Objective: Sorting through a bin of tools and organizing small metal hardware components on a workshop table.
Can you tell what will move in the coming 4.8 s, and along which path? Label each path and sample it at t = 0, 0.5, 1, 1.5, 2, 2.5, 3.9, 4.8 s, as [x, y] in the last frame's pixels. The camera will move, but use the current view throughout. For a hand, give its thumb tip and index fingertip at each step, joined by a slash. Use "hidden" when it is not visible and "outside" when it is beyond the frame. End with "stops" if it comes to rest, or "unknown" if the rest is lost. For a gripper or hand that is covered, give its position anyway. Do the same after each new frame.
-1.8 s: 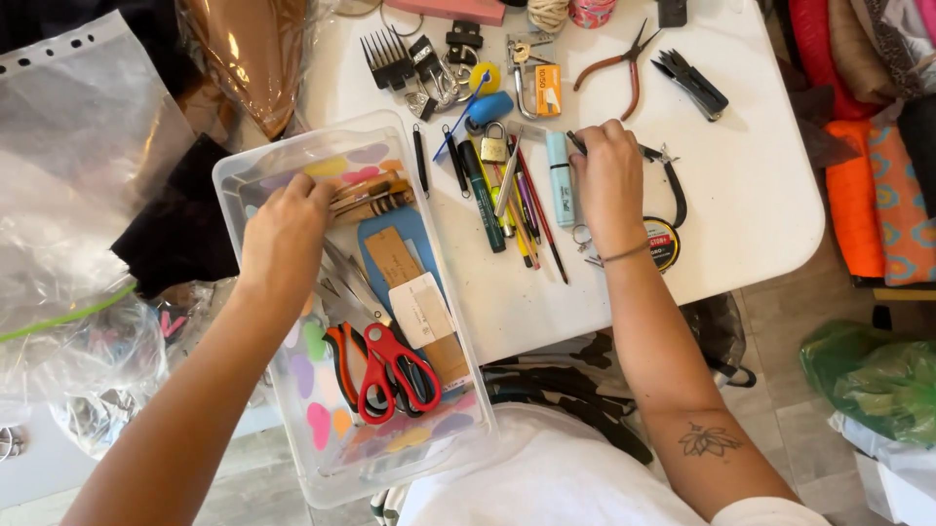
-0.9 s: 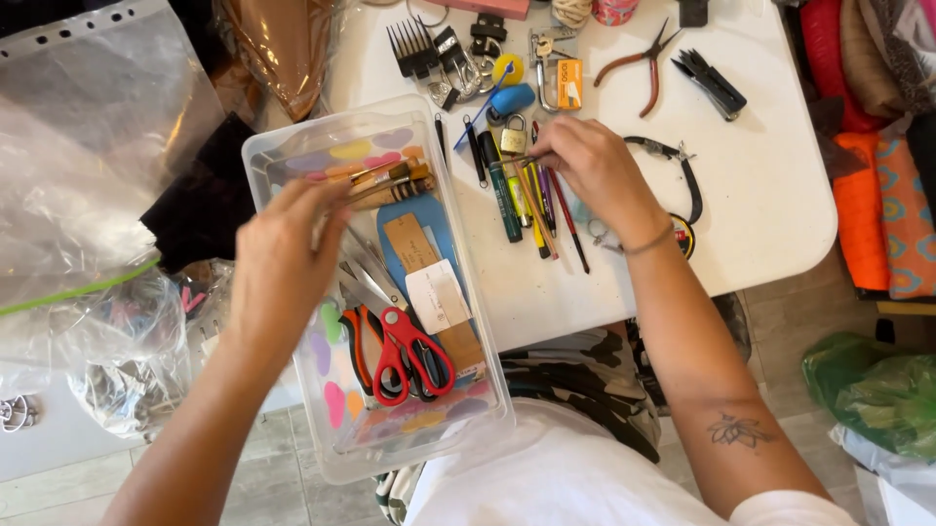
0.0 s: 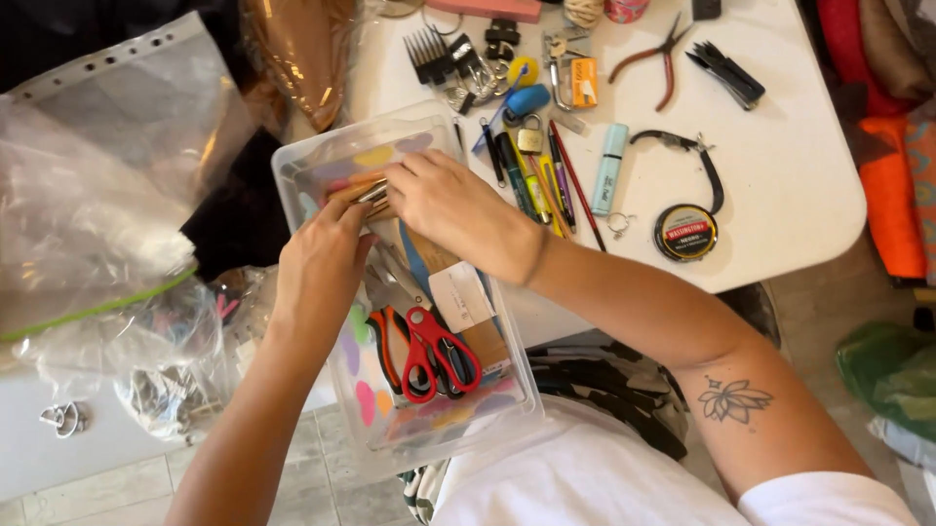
clear plastic bin with heart pattern: [408, 292] [408, 292] [408, 292] [408, 292] [408, 292] [408, 292] [402, 281] [403, 270]
red-handled needle-nose pliers: [660, 54] [660, 54] [680, 38] [667, 48] [698, 24] [417, 278] [395, 332] [395, 332]
black stapler-like tool: [728, 75] [728, 75] [728, 75] [718, 56] [728, 82] [754, 73] hidden hidden
black-handled nippers: [693, 145] [693, 145] [693, 145] [693, 145] [693, 145] [693, 145] [693, 145] [565, 176]
left hand: [368, 242]/[365, 211] [481, 163]/[487, 153] [662, 93]/[675, 70] [674, 103]/[650, 41] [704, 57]/[661, 54] [450, 288]/[405, 298] [331, 373]/[297, 334] [431, 378]/[394, 316]
right hand: [402, 187]/[400, 195] [580, 245]/[578, 230] [583, 266]/[587, 230] [709, 83]/[745, 26] [730, 109]/[738, 79] [753, 98]/[762, 76] [691, 193]/[668, 148] [598, 192]/[610, 182]

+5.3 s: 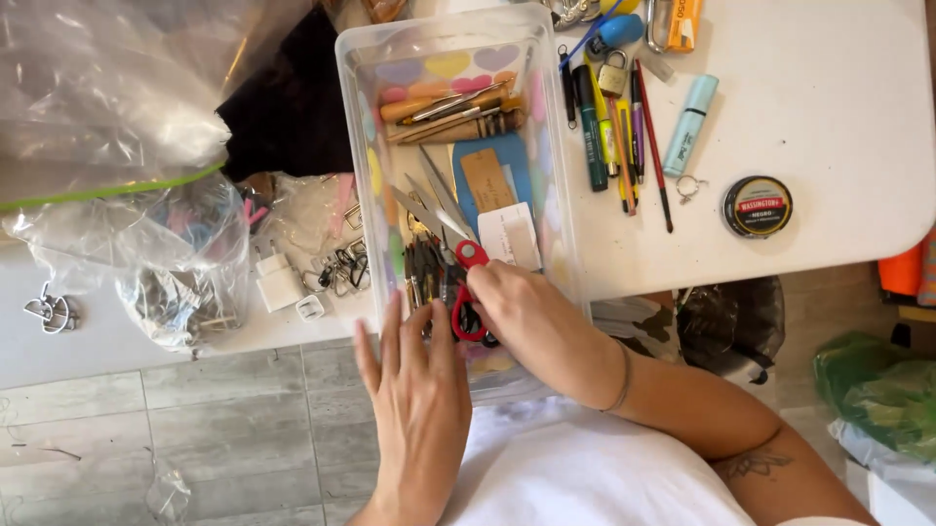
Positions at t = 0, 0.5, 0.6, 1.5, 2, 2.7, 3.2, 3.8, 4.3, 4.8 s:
black-handled nippers: [456, 285] [424, 283] stops
bunch of pens, markers and pencils: [619, 134] [619, 134] [619, 134] [623, 126] [648, 135] [479, 197] [491, 200] [513, 247] [515, 260] [514, 236]
yellow plastic spatula tool: hidden hidden hidden [593, 114] [605, 106] [625, 92] [625, 92] [625, 92] [618, 116] [578, 208]
left hand: [448, 348]/[440, 303] [412, 318]/[365, 267] [394, 302]/[352, 249] [389, 314]/[353, 258] [405, 310]/[349, 254] [463, 318]/[484, 283] [509, 326]/[502, 293] [447, 220]/[483, 164] [486, 253]/[511, 197] [492, 261]/[507, 203]
right hand: [487, 295]/[487, 307] [603, 212]/[610, 210] [662, 174]/[661, 155] [620, 159]/[638, 138] [626, 185]/[622, 132] [497, 238]/[436, 175] [500, 229]/[500, 246] [732, 56]/[712, 48] [631, 121]/[616, 80] [519, 304]/[534, 312]

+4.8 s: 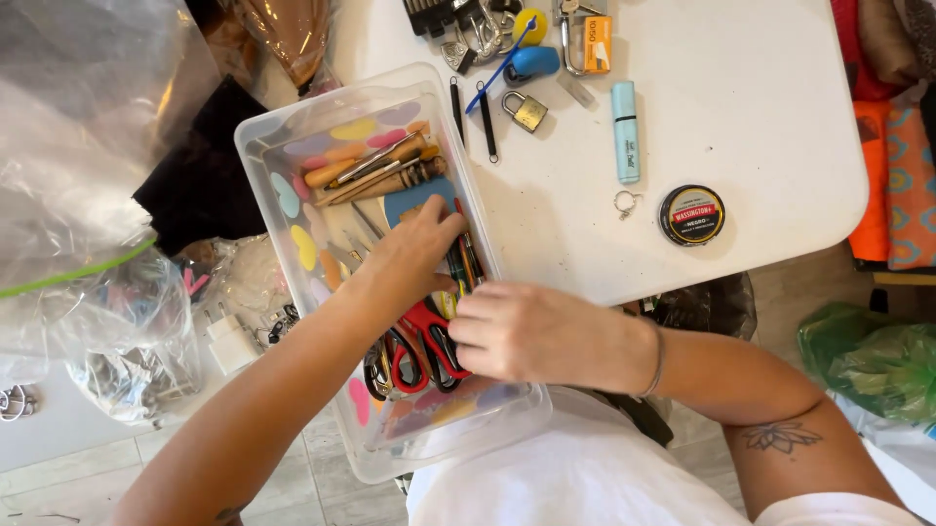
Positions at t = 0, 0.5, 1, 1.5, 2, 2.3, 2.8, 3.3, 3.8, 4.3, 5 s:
yellow plastic spatula tool: [521, 232] [488, 329] stops
small brass padlock: [526, 111] [521, 112] [513, 140] [464, 313] [497, 342] [406, 240] [342, 199] [333, 203] [314, 196] hidden hidden
small white cube charger: [265, 366] [265, 366] [265, 366] [265, 366] [265, 366] [265, 366] [265, 366] [265, 363] [248, 386] [291, 195] hidden
left hand: [447, 293]/[454, 235] [433, 309]/[436, 235] [427, 289]/[430, 212] [260, 356]/[243, 346] [246, 363]/[201, 356] [186, 420]/[146, 422] [229, 408]/[199, 411] [277, 364]/[235, 364] [259, 398]/[204, 396] [218, 340]/[178, 328] [254, 368]/[193, 361]
right hand: [459, 348]/[474, 354] [529, 132]/[521, 123] [512, 149]/[528, 121] [449, 325]/[453, 311] [476, 358]/[487, 355] [395, 247]/[389, 249] [333, 208]/[336, 196] [321, 222]/[309, 197] [336, 178]/[325, 195] [289, 230]/[269, 199] [351, 221]/[329, 192]

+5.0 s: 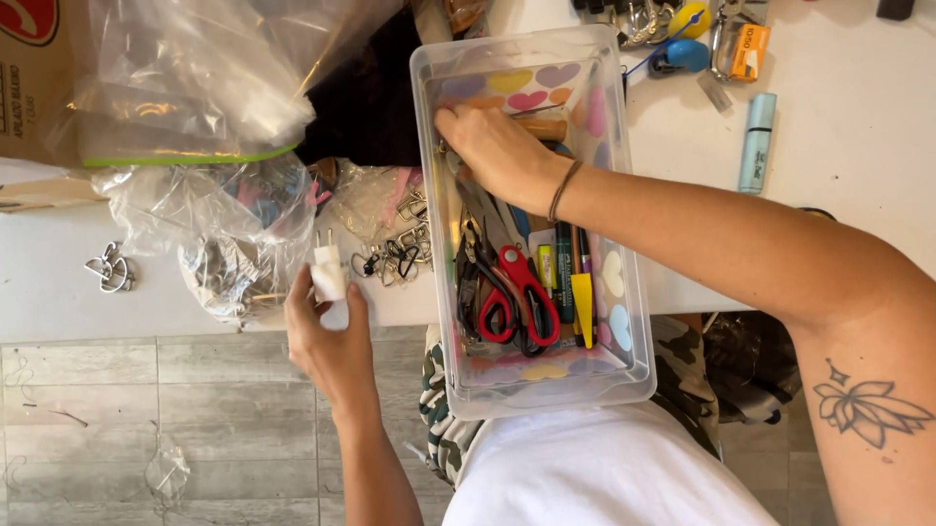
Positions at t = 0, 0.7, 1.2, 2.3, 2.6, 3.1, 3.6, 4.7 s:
clear plastic bin with heart pattern: [531, 222] [531, 222] [531, 222] [527, 220] [523, 220] [525, 222] [490, 237] [498, 232]
white round-pin charger: [329, 273] [468, 138] [453, 161] [471, 148] stops
round black shoe polish tin: [804, 236] [804, 236] [809, 236] [492, 340] [490, 342] [491, 339] [501, 337] [501, 337]
left hand: [351, 291]/[302, 270] [479, 165]/[488, 116] [477, 188]/[471, 130] [449, 260]/[431, 213] [450, 260]/[434, 212] [454, 262]/[431, 216] [440, 280]/[415, 227] [449, 280]/[420, 225]
right hand: [464, 175]/[454, 142] [877, 146]/[896, 146] [784, 261]/[838, 212] [524, 348]/[477, 307] [521, 349]/[474, 325] [530, 372]/[481, 301] [761, 132]/[774, 109] [688, 30]/[758, 4]

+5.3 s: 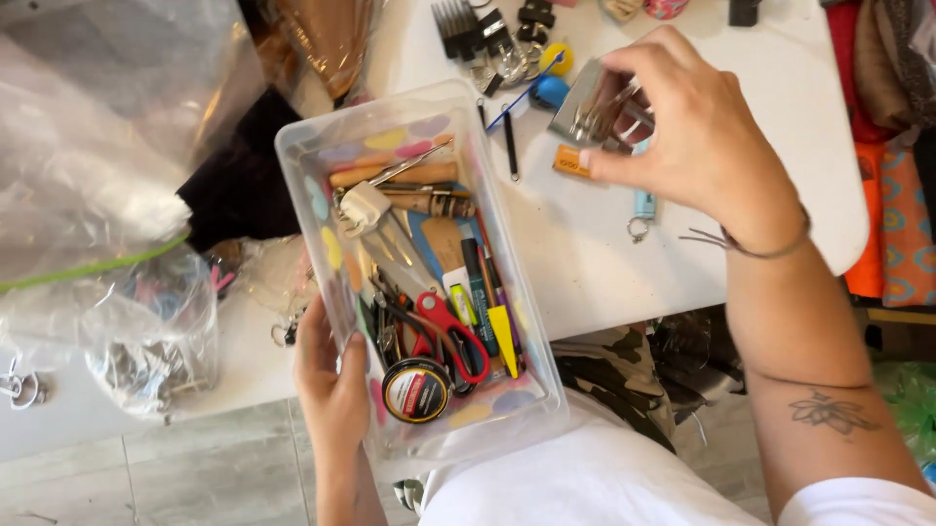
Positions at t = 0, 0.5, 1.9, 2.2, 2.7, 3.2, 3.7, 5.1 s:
clear plastic bin with heart pattern: [421, 278] [427, 283] [399, 275] [413, 276] [422, 278] [423, 280] [409, 285] [419, 287]
large silver padlock with keys: [603, 107] [396, 260] [419, 229] stops
light blue highlighter: [643, 190] [643, 190] [643, 152] [644, 149] [474, 246] [494, 331] stops
blue roller with yellow sponge: [534, 83] [534, 83] [534, 83] [534, 83] [534, 83] [534, 83] [537, 100] [566, 152]
blue mini stapler: [550, 92] [550, 92] [550, 92] [550, 92] [550, 92] [550, 92] [563, 132] [576, 152]
bunch of metal belt buckles: [512, 51] [512, 51] [512, 51] [512, 51] [512, 51] [512, 51] [512, 51] [500, 79]
left hand: [359, 339]/[330, 288] [359, 345]/[323, 290] [353, 338]/[319, 286] [362, 337]/[331, 288] [361, 341]/[328, 292] [359, 344]/[328, 296] [352, 359]/[314, 310] [355, 343]/[326, 293]
right hand: [589, 159]/[610, 61] [428, 289]/[401, 231] [642, 177]/[664, 134] [648, 172]/[650, 132] [480, 255]/[459, 208] [479, 299]/[469, 301] [573, 153]/[571, 121] [523, 64]/[502, 67]

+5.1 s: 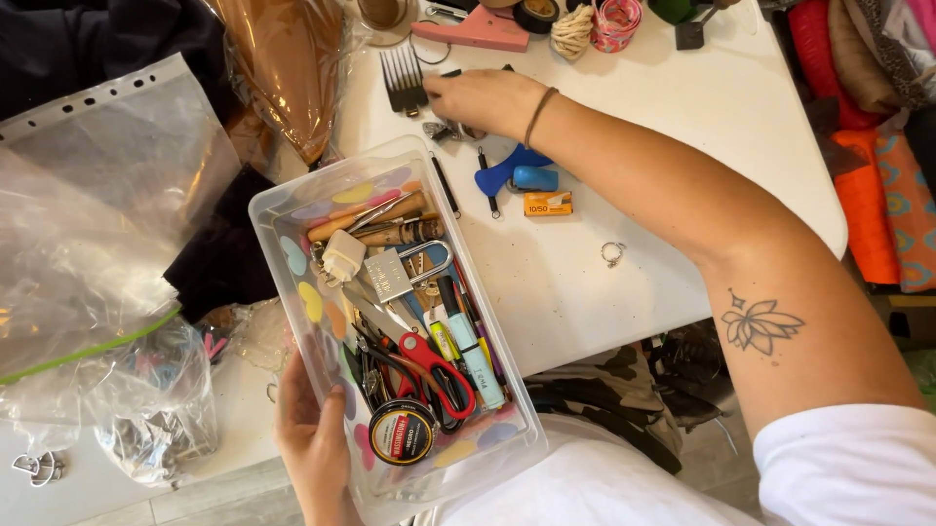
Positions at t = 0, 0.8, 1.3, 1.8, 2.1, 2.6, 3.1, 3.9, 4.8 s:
bunch of metal belt buckles: [459, 124] [457, 141] [479, 145] [399, 175] [417, 246] [422, 282] stops
black double-ended loop tool: [445, 184] [445, 184] [445, 184] [445, 184] [445, 184] [445, 184] [445, 184] [467, 171] [433, 416]
black double-ended loop tool: [488, 187] [488, 187] [488, 187] [488, 187] [488, 187] [488, 187] [465, 211] [477, 165] [441, 410]
right hand: [479, 108]/[459, 113] [454, 150]/[434, 123] [472, 155]/[458, 121] [389, 252]/[367, 217] [390, 306]/[407, 320] [499, 133]/[483, 118] [469, 207]/[476, 210] [477, 185]/[488, 198] [484, 402]/[479, 416]

